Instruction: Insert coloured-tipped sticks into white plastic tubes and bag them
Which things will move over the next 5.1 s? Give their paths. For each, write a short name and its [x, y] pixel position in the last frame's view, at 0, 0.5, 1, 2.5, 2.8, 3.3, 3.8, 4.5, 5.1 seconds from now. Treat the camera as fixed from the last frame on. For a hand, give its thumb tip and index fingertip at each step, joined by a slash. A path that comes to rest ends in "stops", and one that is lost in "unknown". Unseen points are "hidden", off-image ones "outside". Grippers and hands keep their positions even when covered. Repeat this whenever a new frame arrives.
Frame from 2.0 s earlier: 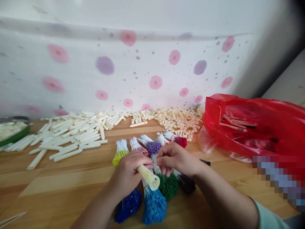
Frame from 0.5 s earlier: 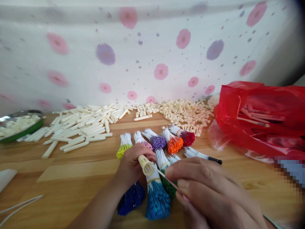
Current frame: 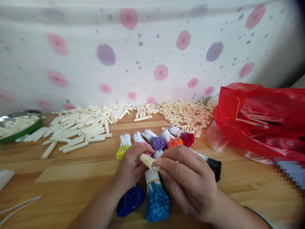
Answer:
white slotted plastic tube: [149, 162] [152, 155] [151, 150] [158, 166] [142, 159] [140, 157] [144, 160] [152, 157] [152, 153]
pink-tipped stick: [157, 165] [155, 156] [154, 150] hidden hidden hidden hidden hidden hidden
purple-tipped stick: hidden hidden hidden [163, 154] [158, 153] [158, 156] [185, 181] [161, 159] [155, 153]
left hand: [154, 159]/[154, 155] [149, 160]/[150, 149] [148, 157]/[145, 146] [150, 158]/[159, 158] [153, 159]/[152, 166] [156, 162]/[161, 159] [151, 153]/[154, 152] [149, 161]/[155, 145] [146, 155]/[147, 145]
right hand: [166, 172]/[156, 169] [165, 157]/[163, 160] [163, 152]/[161, 155] [169, 156]/[168, 161] [163, 155]/[162, 150] [163, 150]/[161, 153] [198, 205]/[209, 203] [167, 161]/[162, 159] [166, 153]/[163, 157]

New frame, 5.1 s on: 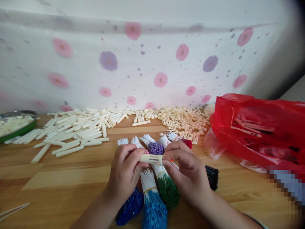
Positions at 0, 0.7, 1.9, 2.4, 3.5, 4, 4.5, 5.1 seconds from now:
white slotted plastic tube: [151, 159] [151, 157] [148, 153] [150, 154] [158, 173] [176, 183] [178, 171] [152, 165]
purple-tipped stick: [154, 160] [155, 158] [153, 152] [154, 154] hidden hidden hidden hidden
orange-tipped stick: hidden hidden hidden hidden hidden hidden [184, 161] [164, 165]
left hand: [145, 161]/[146, 150] [147, 160]/[147, 152] [144, 156]/[143, 150] [145, 157]/[145, 151] [149, 166]/[153, 169] [164, 174]/[177, 169] [171, 170]/[172, 170] [159, 169]/[161, 175]
right hand: [165, 160]/[162, 164] [166, 158]/[162, 160] [166, 156]/[160, 151] [166, 157]/[160, 155] [173, 148]/[174, 144] unknown

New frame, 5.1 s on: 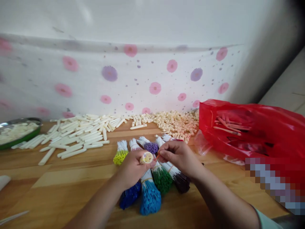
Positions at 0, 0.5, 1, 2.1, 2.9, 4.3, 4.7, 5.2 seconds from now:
white slotted plastic tube: [147, 158] [136, 163] [145, 168] [149, 157] [148, 157] [146, 163] [145, 161] [146, 159]
orange-tipped stick: [156, 157] [149, 157] [173, 170] [151, 156] [151, 158] hidden hidden [148, 160]
left hand: [153, 161]/[154, 166] [148, 158]/[150, 161] [151, 160]/[151, 164] [147, 160]/[149, 155] [147, 160]/[148, 158] [146, 167]/[147, 171] [143, 164]/[150, 155] [144, 165]/[149, 153]
right hand: [161, 153]/[160, 158] [155, 152]/[154, 154] [181, 183]/[175, 175] [163, 159]/[157, 156] [161, 160]/[154, 156] unknown

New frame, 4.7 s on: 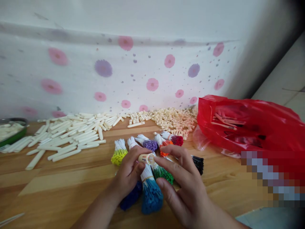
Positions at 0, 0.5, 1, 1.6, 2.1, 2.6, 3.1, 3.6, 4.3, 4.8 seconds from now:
white slotted plastic tube: [147, 159] [148, 158] [149, 158] [148, 153] [144, 148] [147, 152] [143, 152] [141, 157] [133, 152] [136, 157]
red-tipped stick: hidden hidden hidden hidden hidden [175, 134] [187, 133] [150, 155] [149, 153] [151, 155]
left hand: [144, 163]/[151, 153] [146, 163]/[149, 151] [148, 162]/[146, 149] [146, 155]/[147, 151] [143, 151]/[144, 151] [146, 154]/[146, 152] [145, 154]/[144, 152] [146, 158]/[148, 163] [146, 155]/[147, 159] [145, 154]/[144, 154]
right hand: [163, 180]/[156, 160] [163, 175]/[157, 159] [163, 164]/[158, 162] [176, 144]/[170, 143] [175, 137]/[176, 134] [177, 135]/[178, 132] [188, 133]/[188, 135] [153, 155]/[153, 157] [154, 150]/[150, 146] unknown

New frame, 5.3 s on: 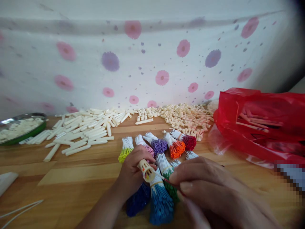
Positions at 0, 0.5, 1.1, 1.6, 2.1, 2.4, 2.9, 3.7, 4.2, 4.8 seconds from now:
white slotted plastic tube: [146, 170] [152, 160] [151, 155] [152, 152] [153, 152] [152, 151] [141, 147] [150, 160] [150, 171] [148, 154]
red-tipped stick: [169, 182] [161, 161] [154, 155] [156, 152] [157, 152] [156, 151] hidden hidden hidden hidden
dark blue-tipped stick: hidden hidden hidden hidden hidden hidden hidden [153, 186] [164, 192] [150, 175]
bundle of dark blue-tipped sticks: [138, 197] [138, 197] [138, 197] [138, 197] [138, 197] [138, 197] [135, 189] [146, 200] [139, 202] [138, 198]
bundle of light blue-tipped sticks: [160, 197] [160, 197] [160, 197] [160, 197] [160, 197] [160, 197] [158, 206] [172, 209] stops
left hand: [156, 163]/[155, 165] [151, 166]/[155, 154] [148, 158]/[147, 149] [151, 157]/[146, 149] [151, 156]/[146, 148] [150, 155]/[145, 149] [145, 153]/[144, 153] [152, 176]/[154, 172] [145, 186]/[149, 185] [157, 168]/[154, 170]
right hand: [179, 191]/[177, 182] [169, 166]/[161, 164] [165, 157]/[161, 159] [161, 151]/[163, 153] [163, 150]/[164, 153] [164, 152]/[163, 152] [149, 194]/[148, 187] [162, 187]/[157, 195] [177, 198]/[172, 204] [157, 165]/[153, 160]

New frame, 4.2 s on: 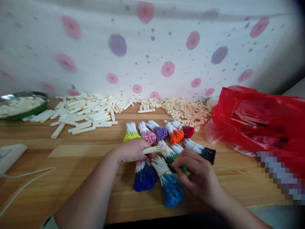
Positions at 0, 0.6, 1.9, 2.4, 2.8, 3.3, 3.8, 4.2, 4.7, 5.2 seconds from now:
white slotted plastic tube: [153, 150] [153, 135] [154, 144] [155, 146] [158, 141] [160, 136] [159, 133] [153, 127] [162, 148] [161, 153]
dark blue-tipped stick: [167, 163] [155, 150] hidden [182, 144] [168, 139] [164, 135] [162, 134] hidden hidden hidden
bundle of light blue-tipped sticks: [169, 183] [169, 183] [169, 183] [169, 183] [169, 183] [169, 183] [169, 183] [169, 183] [167, 178] [159, 170]
left hand: [148, 161]/[152, 161] [161, 146]/[158, 148] [162, 143]/[158, 145] [162, 143]/[159, 148] [162, 142]/[158, 141] [158, 137]/[157, 134] [156, 136]/[152, 131] [154, 132]/[150, 132] [164, 155]/[159, 159] [158, 159]/[157, 160]
right hand: [177, 167]/[173, 171] [163, 142]/[159, 138] unknown

